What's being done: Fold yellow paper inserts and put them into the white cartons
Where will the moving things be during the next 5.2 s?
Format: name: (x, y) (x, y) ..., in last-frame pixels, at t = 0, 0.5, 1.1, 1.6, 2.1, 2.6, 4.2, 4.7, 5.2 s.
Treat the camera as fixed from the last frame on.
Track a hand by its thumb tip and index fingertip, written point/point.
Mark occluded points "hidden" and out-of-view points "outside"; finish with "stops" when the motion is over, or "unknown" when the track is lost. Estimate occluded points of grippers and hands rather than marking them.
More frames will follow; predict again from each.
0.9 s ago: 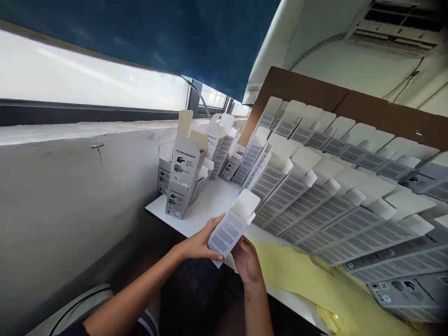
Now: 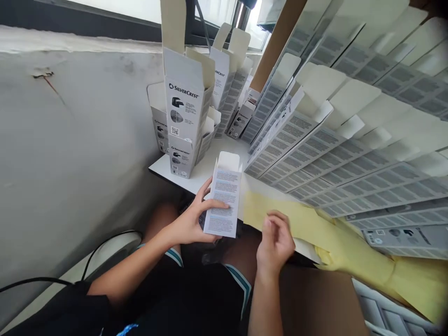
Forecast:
white SilverCrest carton: (224, 197) (231, 197) (230, 198) (230, 202) (234, 208) (245, 204) hidden (259, 125) (259, 125)
white SilverCrest carton: (240, 121) (240, 121) (240, 121) (240, 121) (240, 121) (240, 121) (240, 121) (237, 125) (233, 141)
left hand: (219, 237)/(227, 209) (227, 236)/(236, 209) (227, 238)/(235, 210) (221, 240)/(233, 210) (220, 246)/(235, 220) (232, 235)/(229, 190) unknown
right hand: (261, 220)/(259, 221) (240, 242)/(235, 242) (232, 245)/(226, 243) (236, 239)/(234, 234) (229, 247)/(257, 210) (241, 230)/(255, 199) (245, 207)/(255, 197) stops

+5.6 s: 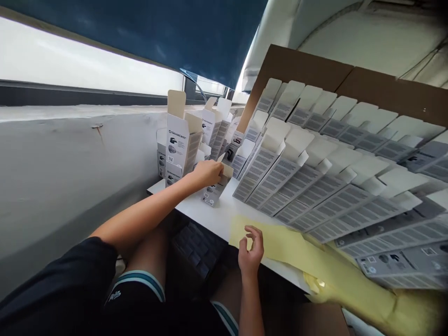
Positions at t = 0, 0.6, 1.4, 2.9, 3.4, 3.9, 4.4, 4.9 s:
yellow paper sheet: (274, 243) (253, 245) (200, 262) (201, 271) (204, 272) (200, 277) (201, 274) (197, 272)
left hand: (217, 176)/(220, 175) (210, 226)/(205, 228) (200, 248)/(204, 240) (208, 256)/(208, 258) (208, 262)/(208, 263) (207, 260)/(207, 263) (207, 266)/(208, 269) (204, 260)/(204, 266)
right hand: (247, 237)/(246, 228) (234, 258)/(224, 250) (215, 248)/(212, 258) (210, 258)/(202, 263) (211, 262)/(204, 267) (211, 263)/(204, 268) (210, 266)/(204, 272) (209, 267)/(204, 274)

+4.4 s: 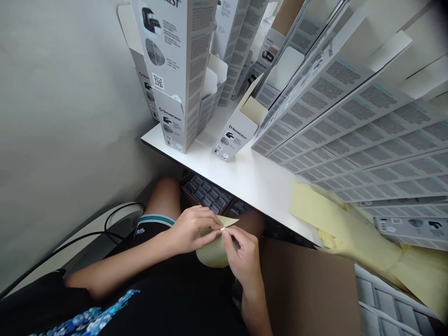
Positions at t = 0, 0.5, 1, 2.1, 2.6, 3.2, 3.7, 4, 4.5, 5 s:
white SilverCrest carton: (239, 129) (239, 129) (239, 129) (239, 129) (239, 129) (239, 129) (239, 129) (239, 129) (238, 128) (274, 169)
yellow paper sheet: (216, 246) (210, 246) (296, 218) (277, 221) (273, 221) (280, 213) (302, 207) stops
left hand: (221, 232)/(221, 233) (217, 225)/(217, 230) (215, 209)/(212, 217) (241, 215)/(235, 221) (244, 229)/(237, 233) (246, 207)/(242, 216) (234, 203)/(232, 208) (236, 203)/(234, 209) (234, 157)/(220, 123) (244, 226)/(255, 177)
right hand: (224, 231)/(218, 237) (224, 233)/(218, 240) (344, 203)/(346, 198) (285, 193)/(299, 189) (283, 195)/(299, 192) (290, 191)/(307, 198) (258, 204)/(256, 196) (244, 206)/(238, 212) (259, 210)/(254, 216) (266, 227)/(262, 230)

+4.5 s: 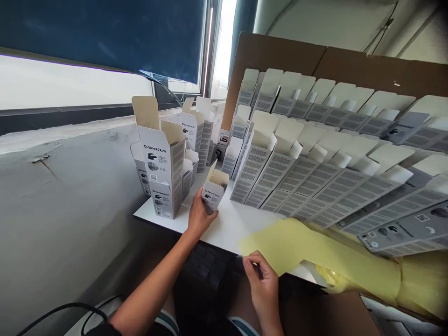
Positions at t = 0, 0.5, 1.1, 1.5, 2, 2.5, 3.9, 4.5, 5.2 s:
white SilverCrest carton: (214, 190) (229, 219) (221, 221) (221, 222) (224, 224) (223, 218) (238, 132) stops
left hand: (217, 212)/(200, 189) (227, 272)/(227, 226) (224, 270)/(222, 235) (222, 270)/(223, 237) (221, 271)/(224, 237) (216, 249)/(212, 216) (239, 146)/(235, 135) (237, 146)/(235, 134) (236, 157)/(231, 139)
right hand: (246, 258)/(245, 267) (245, 268)/(242, 273) (240, 273)/(232, 277) (233, 278)/(225, 277) (234, 271)/(229, 269) (227, 261)/(249, 227) (233, 242)/(236, 226) (234, 241)/(235, 227) (233, 242)/(234, 229)

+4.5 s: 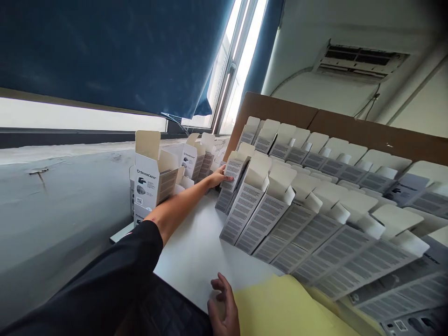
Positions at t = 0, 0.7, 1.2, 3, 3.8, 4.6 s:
white SilverCrest carton: (155, 176) (155, 176) (155, 176) (147, 161) (192, 239) (196, 238)
yellow paper sheet: (276, 309) (276, 309) (276, 309) (276, 309) (264, 317) outside
left hand: (233, 181)/(233, 169) (232, 191)/(230, 173) (229, 195)/(223, 175) (157, 187)/(135, 168) (193, 259)/(184, 236) (188, 330)/(187, 331)
right hand: (212, 297)/(217, 276) (211, 298)/(215, 278) (212, 296)/(216, 277) (208, 298)/(211, 278) outside/(232, 305) outside

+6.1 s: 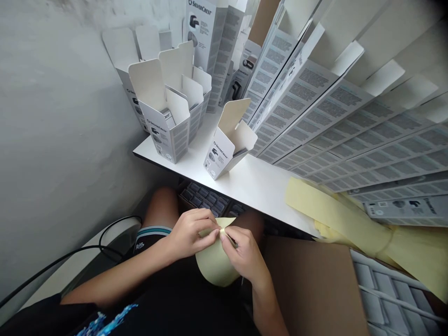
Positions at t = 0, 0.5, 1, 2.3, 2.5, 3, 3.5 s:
white SilverCrest carton: (228, 146) (228, 146) (228, 146) (227, 153) (246, 168) (242, 172) (241, 172)
yellow paper sheet: (218, 256) (274, 214) (276, 212) (309, 220) stops
left hand: (218, 230)/(219, 234) (205, 209)/(208, 216) (221, 223)/(216, 232) (222, 172)/(210, 141) (228, 187)/(238, 167) (236, 223)/(240, 187) (236, 223)/(241, 188)
right hand: (222, 233)/(234, 247) (296, 209)/(290, 210) (302, 198)/(304, 198) (258, 216)/(252, 222) (259, 228)/(253, 231) (283, 231)/(281, 232) (254, 227)/(247, 229)

